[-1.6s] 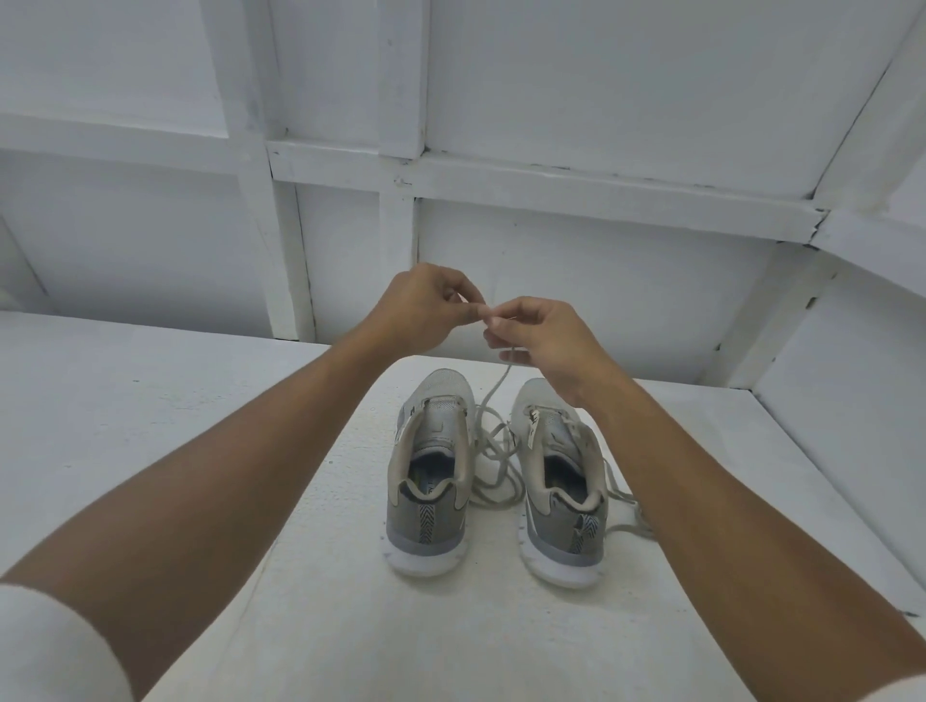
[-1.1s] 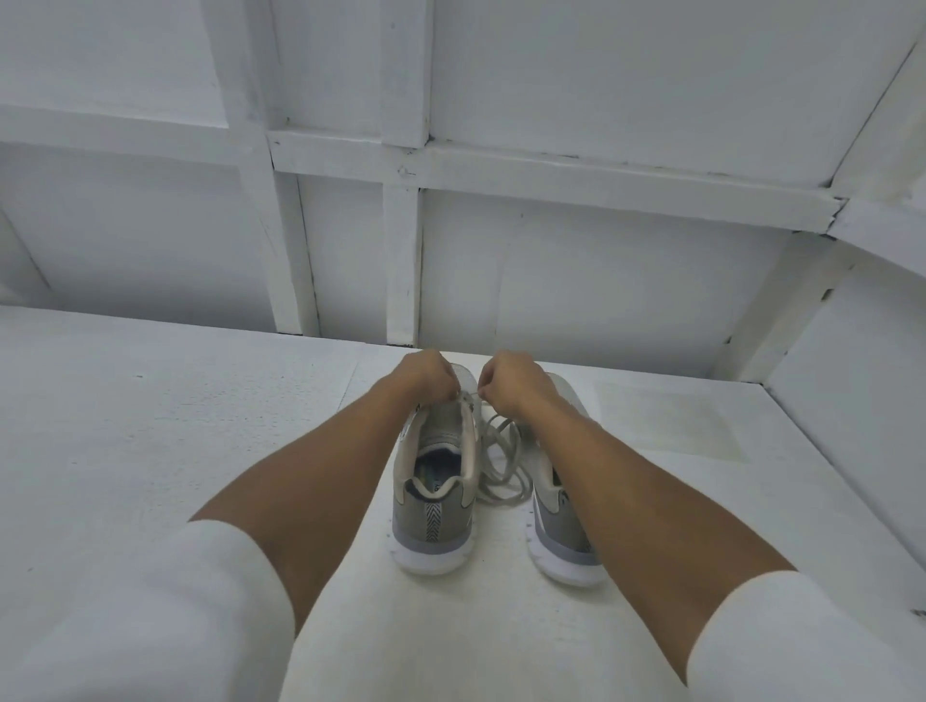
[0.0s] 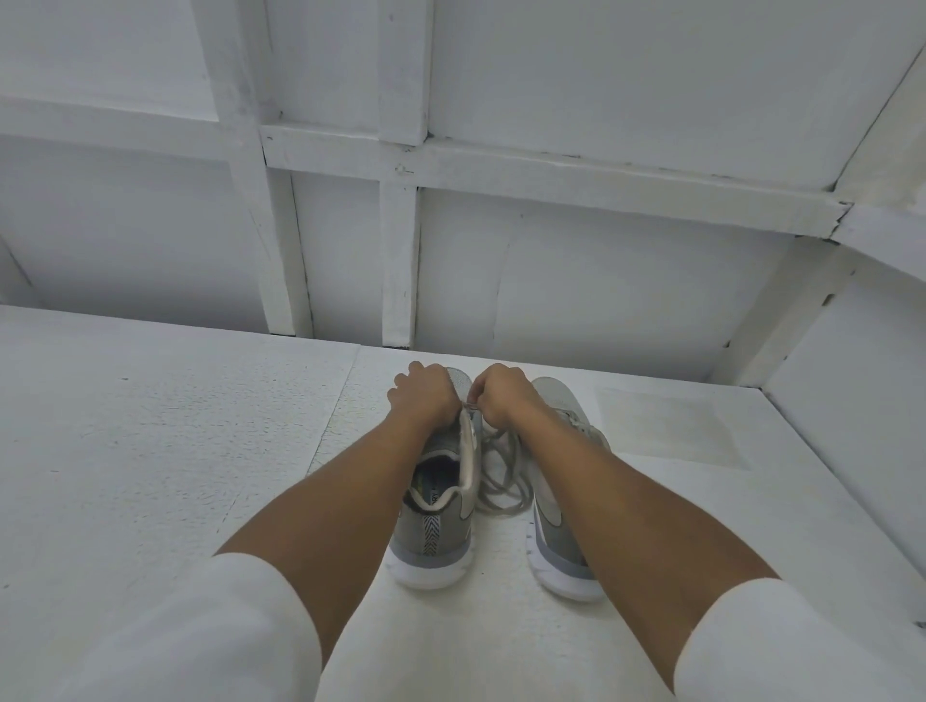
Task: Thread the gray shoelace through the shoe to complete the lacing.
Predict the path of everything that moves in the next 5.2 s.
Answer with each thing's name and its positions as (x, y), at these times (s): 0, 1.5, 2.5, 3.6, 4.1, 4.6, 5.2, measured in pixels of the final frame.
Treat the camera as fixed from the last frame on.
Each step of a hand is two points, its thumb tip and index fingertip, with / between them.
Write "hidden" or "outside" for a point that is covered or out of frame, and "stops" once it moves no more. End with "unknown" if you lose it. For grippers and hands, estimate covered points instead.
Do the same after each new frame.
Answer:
gray shoelace: (501, 466) (494, 484) (496, 477) (420, 392) (426, 399) (403, 393) (333, 390)
left hand: (452, 402)/(441, 389) (414, 403)/(416, 409) (412, 404)/(419, 411) (305, 319)/(301, 309) (396, 389)/(394, 387) (335, 317)/(339, 324) (440, 390)/(446, 388)
right hand: (487, 402)/(470, 404) (439, 409)/(433, 407) (432, 396)/(453, 390) (486, 426)/(485, 426) (489, 425)/(488, 427) (489, 425)/(486, 428) (463, 412)/(467, 419)

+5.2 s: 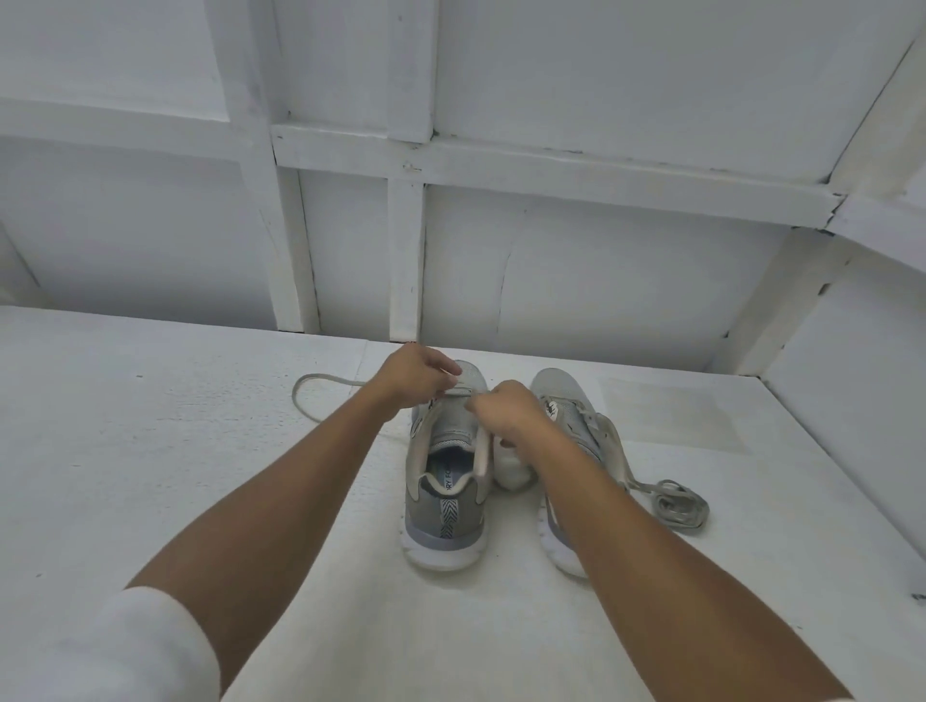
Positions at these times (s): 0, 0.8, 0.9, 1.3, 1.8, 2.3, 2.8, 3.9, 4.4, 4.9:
gray shoelace: (347, 382) (332, 381) (332, 381) (334, 381) (334, 380) (339, 379) (341, 379) (505, 416) (499, 407) (511, 446)
left hand: (451, 381)/(457, 379) (466, 398)/(468, 396) (465, 398)/(468, 398) (467, 399)/(469, 398) (460, 391)/(456, 388) (461, 388)/(457, 377) (453, 385)/(453, 380) (439, 394)/(429, 405) (435, 390)/(426, 398) (481, 391)/(491, 395)
right hand: (474, 401)/(478, 409) (489, 411)/(476, 404) (491, 412)/(476, 405) (491, 411)/(475, 406) (497, 411)/(483, 409) (499, 409)/(487, 407) (492, 402)/(482, 403) (481, 354)/(477, 345) (505, 362)/(510, 366) (509, 407)/(498, 420)

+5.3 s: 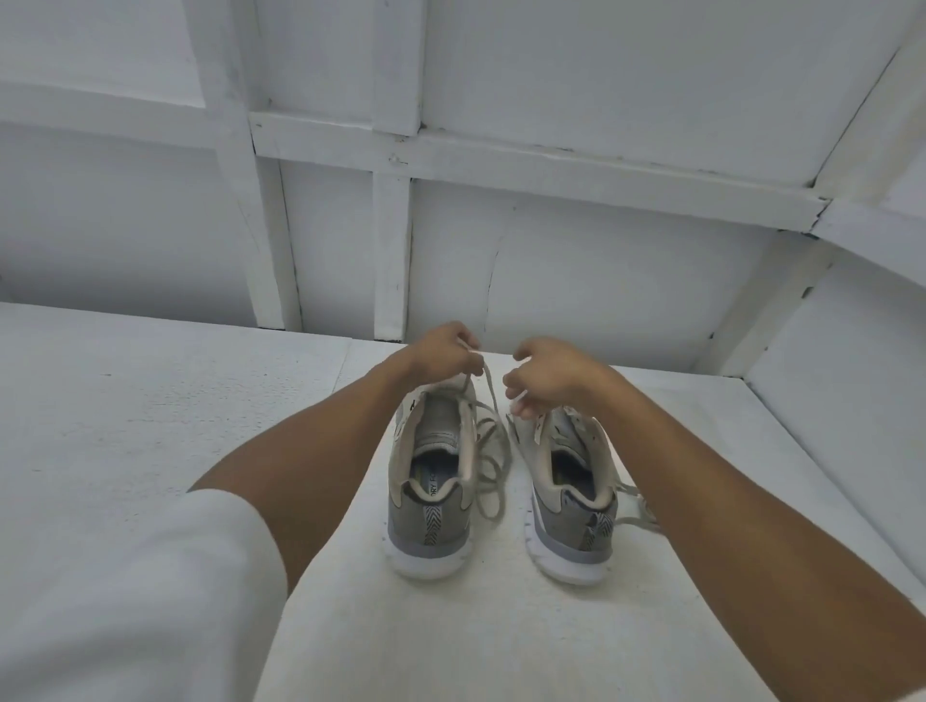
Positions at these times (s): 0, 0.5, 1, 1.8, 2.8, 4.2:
gray shoelace: (492, 427) (487, 423) (516, 417) (494, 418) (494, 463) (458, 399)
left hand: (480, 368)/(477, 349) (510, 327)/(516, 307) (511, 482)/(534, 415) (433, 370)/(434, 376) (410, 402)/(412, 401) (408, 400)/(404, 413)
right hand: (512, 379)/(515, 361) (519, 342)/(508, 348) (555, 240)/(548, 242) (487, 287)/(477, 290) (441, 402)/(439, 403) (455, 428)/(473, 436)

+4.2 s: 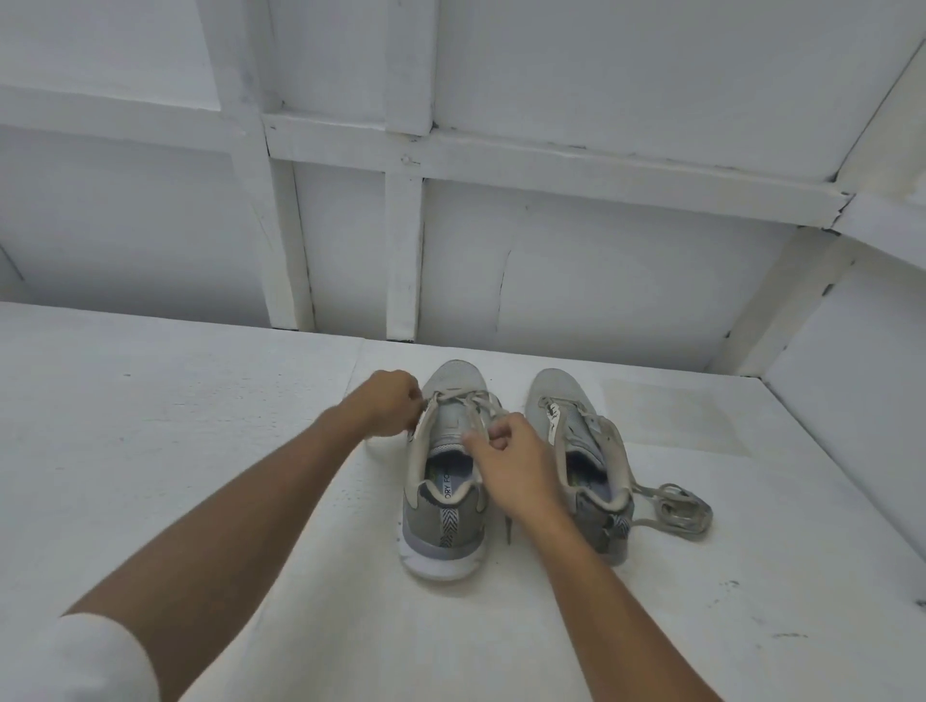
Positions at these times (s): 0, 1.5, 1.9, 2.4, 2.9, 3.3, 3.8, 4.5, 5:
gray shoelace: (470, 400) (498, 444) (441, 398) (430, 396) (511, 486) (511, 488) (511, 487) (511, 478) (509, 466)
left hand: (421, 400)/(417, 413) (422, 390)/(417, 403) (378, 349)/(376, 360) (385, 354)/(399, 351) (463, 390)/(471, 386) (470, 404)/(468, 394) (470, 402)/(466, 390) (474, 394)/(472, 382) (463, 389)/(448, 385)
right hand: (469, 428)/(486, 436) (456, 387)/(481, 404) (481, 402)/(488, 416) (476, 405)/(481, 409) (498, 419)/(490, 418) (498, 422)/(488, 419) (494, 421)/(486, 421) (494, 410)/(484, 408) (485, 406)/(477, 410)

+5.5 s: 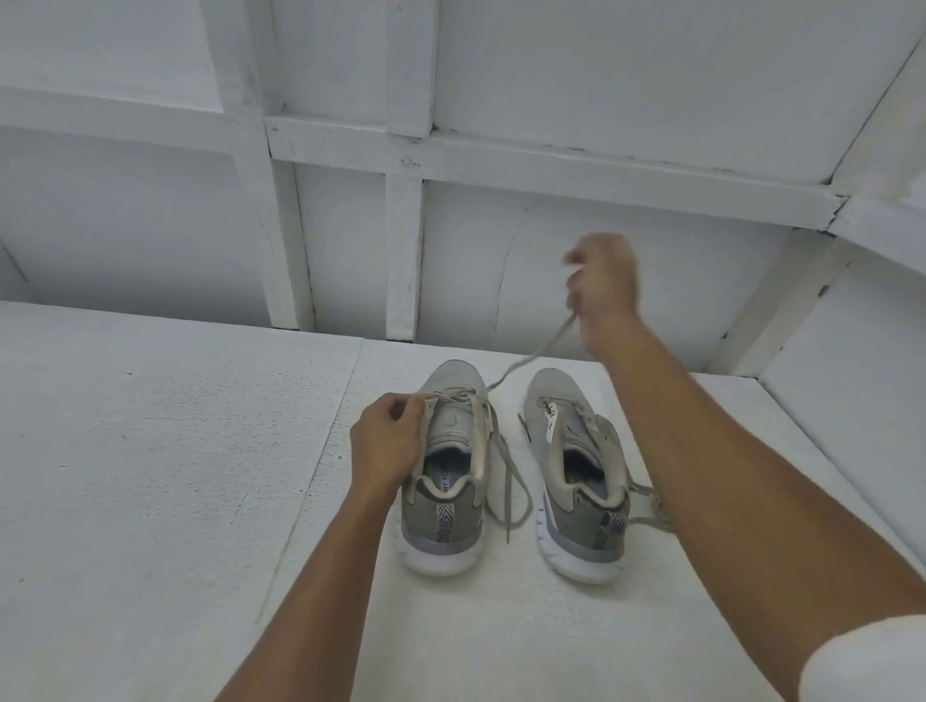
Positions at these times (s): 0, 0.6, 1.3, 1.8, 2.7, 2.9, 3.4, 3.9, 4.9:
gray shoelace: (495, 420) (491, 414) (510, 448) (512, 418) (521, 443) (516, 422) (504, 443) (507, 463) (502, 469)
left hand: (415, 390)/(419, 399) (408, 393)/(416, 406) (486, 408)/(476, 404) (524, 323)/(525, 334) (520, 428)/(515, 418) (441, 376)/(429, 383) (425, 394)/(421, 405) (417, 406)/(419, 407) (418, 407)/(419, 408)
right hand: (579, 256)/(572, 250) (579, 282)/(587, 283) (533, 366)/(520, 372) (521, 358)/(526, 328) (545, 267)/(537, 262) (510, 309)/(496, 298) (465, 377)/(462, 373) (446, 388)/(445, 395) (442, 394)/(448, 403)

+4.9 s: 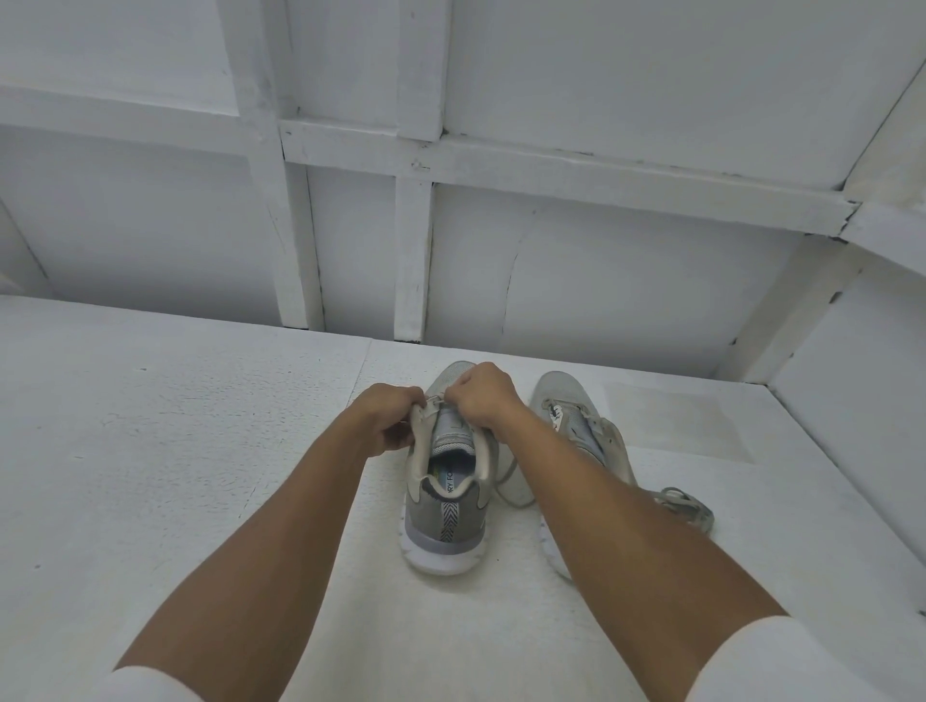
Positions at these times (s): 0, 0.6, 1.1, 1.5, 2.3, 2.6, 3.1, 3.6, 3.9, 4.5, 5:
gray shoelace: (506, 470) (506, 475) (457, 400) (446, 397) (436, 397) (434, 398) (437, 397) (407, 436) (408, 436) (360, 405) (359, 406)
left hand: (424, 407)/(425, 408) (426, 395)/(433, 402) (407, 372)/(419, 371) (331, 333)/(324, 323) (365, 358)/(365, 375) (368, 356)/(368, 372) (431, 361)/(443, 364) (470, 395)/(480, 396) (472, 398)/(479, 400) (475, 402)/(482, 403) (477, 409)/(479, 405)
right hand: (448, 395)/(454, 404) (454, 393)/(451, 390) (477, 439)/(496, 455) (477, 441)/(495, 455) (480, 441)/(496, 455) (473, 417)/(493, 424) (485, 402)/(485, 418) (499, 418)/(488, 423) stops

